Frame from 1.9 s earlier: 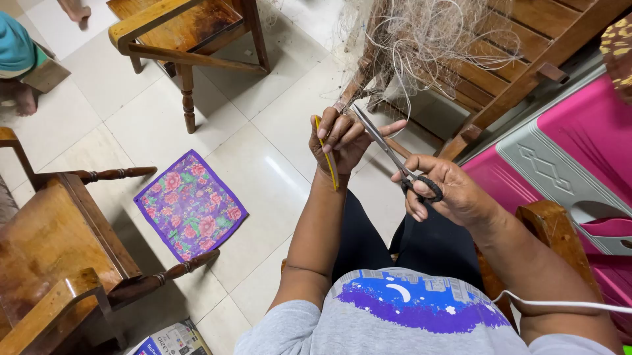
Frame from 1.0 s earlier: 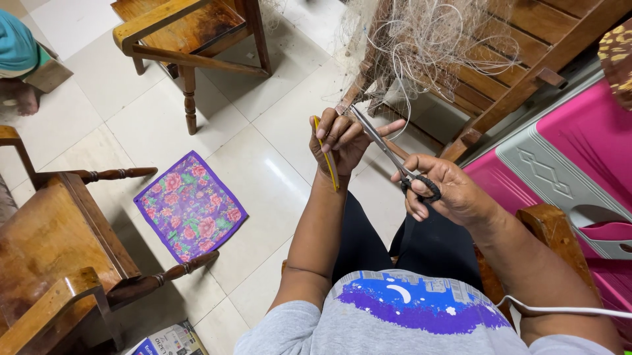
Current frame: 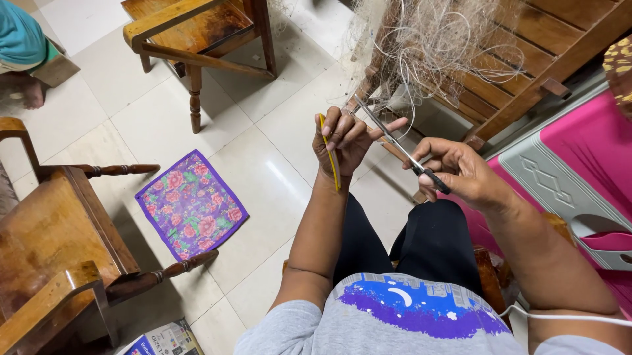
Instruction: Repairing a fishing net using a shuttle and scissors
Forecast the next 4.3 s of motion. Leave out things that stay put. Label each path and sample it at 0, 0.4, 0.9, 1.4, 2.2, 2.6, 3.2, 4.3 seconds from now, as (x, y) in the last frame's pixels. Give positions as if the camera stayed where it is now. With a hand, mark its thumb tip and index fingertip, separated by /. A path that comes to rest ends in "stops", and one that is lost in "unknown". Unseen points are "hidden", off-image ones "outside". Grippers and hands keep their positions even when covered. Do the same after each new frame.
black-handled metal scissors: (403, 151) (405, 155) (410, 152) (410, 148) (407, 151) (405, 147) (403, 145) (466, 157)
yellow netting shuttle: (330, 152) (330, 152) (335, 154) (338, 154) (338, 152) (342, 153) (342, 153) (373, 163)
tangled translucent fishing net: (431, 49) (429, 51) (431, 50) (432, 49) (432, 49) (432, 50) (434, 48) (457, 42)
left hand: (314, 117)/(323, 135) (314, 116)/(324, 135) (325, 117)/(333, 137) (328, 118)/(337, 138) (325, 114)/(335, 135) (328, 115)/(338, 136) (329, 114)/(339, 135) (370, 130)/(376, 151)
right hand: (421, 181)/(410, 168) (423, 184)/(415, 166) (430, 179)/(423, 161) (432, 170)/(422, 157) (424, 179)/(418, 165) (422, 175)/(415, 162) (419, 175)/(414, 161) (489, 192)/(464, 173)

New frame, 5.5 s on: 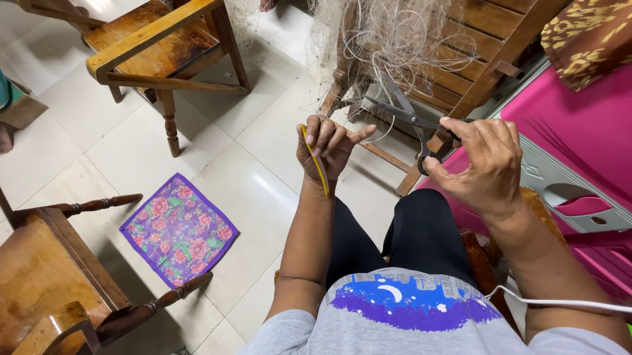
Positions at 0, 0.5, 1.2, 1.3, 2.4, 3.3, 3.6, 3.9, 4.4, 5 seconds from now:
black-handled metal scissors: (417, 121) (413, 109) (416, 106) (421, 114) (413, 129) (419, 135) (491, 159) (572, 195) (575, 224) (545, 208)
yellow netting shuttle: (316, 160) (320, 162) (322, 162) (322, 164) (337, 167) (320, 159) (319, 157) (328, 156) (335, 156) (362, 153)
tangled translucent fishing net: (390, 41) (391, 44) (392, 43) (391, 43) (393, 42) (394, 52) (395, 59) (400, 65) (398, 74) (393, 67)
left hand: (300, 128)/(310, 144) (307, 131)/(319, 149) (310, 130)/(321, 149) (312, 132)/(322, 150) (330, 139)/(339, 156) (305, 128)/(316, 145) (303, 124)/(313, 141) (314, 122)/(322, 140) (323, 124)/(329, 142) (357, 123)/(368, 136)
right hand: (431, 151)/(444, 121) (440, 133)/(447, 112) (447, 128)/(450, 110) (451, 148)/(449, 125) (433, 153)/(421, 152) (447, 176)/(431, 165) (500, 192)/(498, 175) (570, 239)/(575, 219) (559, 258)/(566, 240) (569, 218)/(578, 206)

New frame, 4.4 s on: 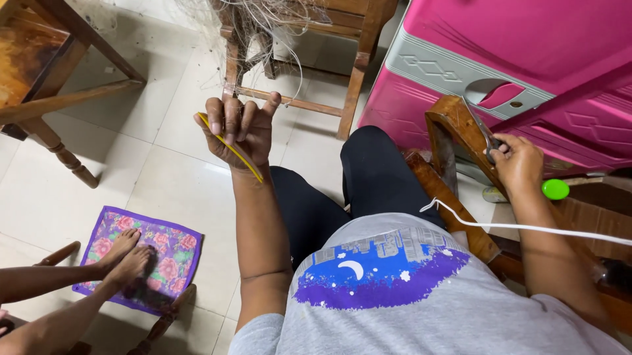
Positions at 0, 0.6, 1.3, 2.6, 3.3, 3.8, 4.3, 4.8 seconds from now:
black-handled metal scissors: (487, 137) (464, 139) stops
yellow netting shuttle: (230, 147) (255, 136) (258, 134) (314, 43) (344, 48) (378, 23) (387, 42) (366, 97)
tangled translucent fishing net: (259, 22) (242, 18) (237, 11) (245, 11) (264, 14) (267, 10) (282, 5) (263, 5)
left hand: (198, 116)/(217, 134) (232, 103)/(255, 113) (233, 107)/(258, 108) (182, 114)/(214, 116) (131, 105)/(145, 112) (150, 106)/(173, 122) (233, 109)/(209, 99) (292, 133)/(286, 117)
right hand: (491, 151)/(493, 133) (490, 114)/(495, 99) (253, 132)/(256, 118) (288, 51)/(296, 64) (319, 41)/(326, 51) (358, 2)/(364, 16) (388, 10)/(356, 28) (371, 87)/(324, 71)

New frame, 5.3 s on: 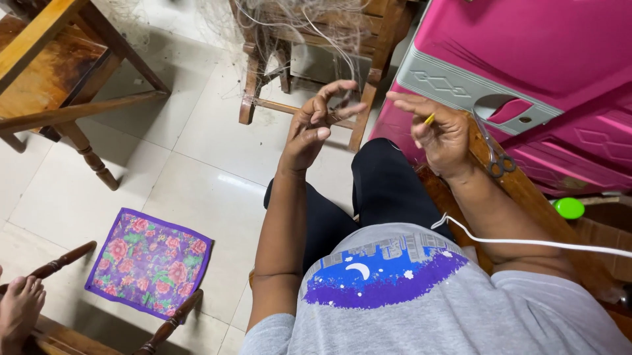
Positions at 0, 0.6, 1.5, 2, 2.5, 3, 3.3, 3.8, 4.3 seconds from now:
black-handled metal scissors: (492, 150) (494, 148) (496, 147) (486, 148) (446, 114) (420, 127) (429, 124) (416, 129) (393, 127)
yellow netting shuttle: (430, 120) (489, 142) (492, 176) (497, 169) (488, 139) (466, 133) (477, 132) (460, 133) (438, 135)
tangled translucent fishing net: (301, 25) (320, 10) (349, 16) (348, 29) (312, 28) (303, 28) stops
left hand: (327, 134)/(316, 125) (440, 161)/(424, 152) (419, 137)/(411, 142) (390, 120)/(393, 129) (332, 97)/(338, 105) (339, 102)/(318, 110) (351, 111)/(318, 109) (354, 106)/(326, 113) (353, 106)/(327, 113)
right hand: (418, 127)/(396, 103) (483, 152)/(491, 147) (502, 183)/(509, 172) (502, 174)/(505, 161) (458, 136)/(448, 112) (435, 135)/(425, 117) (445, 140)/(439, 117) (427, 150)/(425, 121) (400, 153)/(403, 121)

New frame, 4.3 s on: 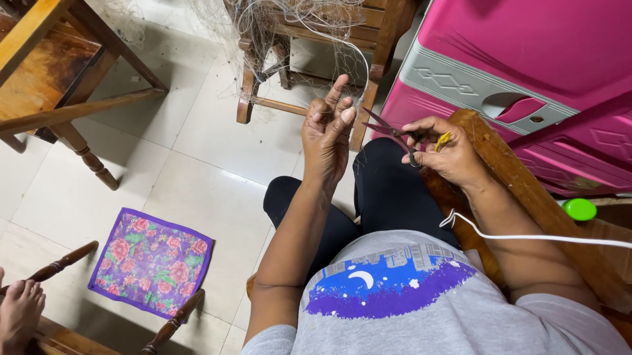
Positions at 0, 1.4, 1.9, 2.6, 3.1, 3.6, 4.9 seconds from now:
black-handled metal scissors: (393, 133) (391, 128) (498, 124) (504, 151) (507, 159) (512, 171) (512, 171)
yellow netting shuttle: (442, 141) (438, 137) (532, 136) (521, 182) (508, 126) (425, 100) (420, 118)
tangled translucent fishing net: (294, 24) (294, 25) (304, 26) (317, 19) (311, 22) (314, 19) (313, 7)
left hand: (350, 111)/(323, 118) (364, 115)/(334, 121) (367, 118)/(334, 125) (384, 130)/(350, 129) (376, 143)/(340, 135) (359, 136)/(327, 129) (385, 89)/(366, 61)
right hand: (401, 159)/(404, 125) (399, 150)/(401, 123) (502, 139)/(509, 121) (528, 179)/(517, 170) (466, 133)/(452, 116) (406, 87)/(405, 91) (388, 111)/(396, 108)

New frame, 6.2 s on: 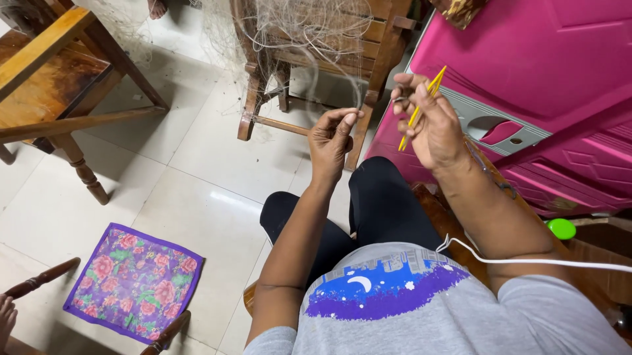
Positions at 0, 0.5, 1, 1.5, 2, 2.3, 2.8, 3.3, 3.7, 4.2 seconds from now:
yellow netting shuttle: (422, 106) (417, 82) (400, 80) (443, 74) (477, 84) (401, 103) (379, 108) (381, 103) (383, 96) (352, 125)
tangled translucent fishing net: (308, 32) (299, 51) (291, 59) (287, 54) (291, 52) (296, 49) (299, 48) (297, 45) (298, 46) (290, 50)
left hand: (354, 114)/(355, 109) (354, 117)/(365, 109) (353, 168)/(370, 122) (346, 121)/(348, 120) (341, 118)/(341, 119) (348, 120)/(349, 122) (355, 120)/(356, 117) (347, 115)/(345, 100) (347, 119)/(336, 105) (339, 114)/(341, 108)
right hand: (421, 85)/(398, 77) (431, 56)/(388, 58) (407, 61)/(376, 56) (431, 98)/(425, 78) (484, 65)/(471, 93) (369, 113)/(365, 100) (364, 106)/(366, 110) (353, 99)/(355, 101) (354, 89)/(359, 92) (338, 117)/(337, 115)

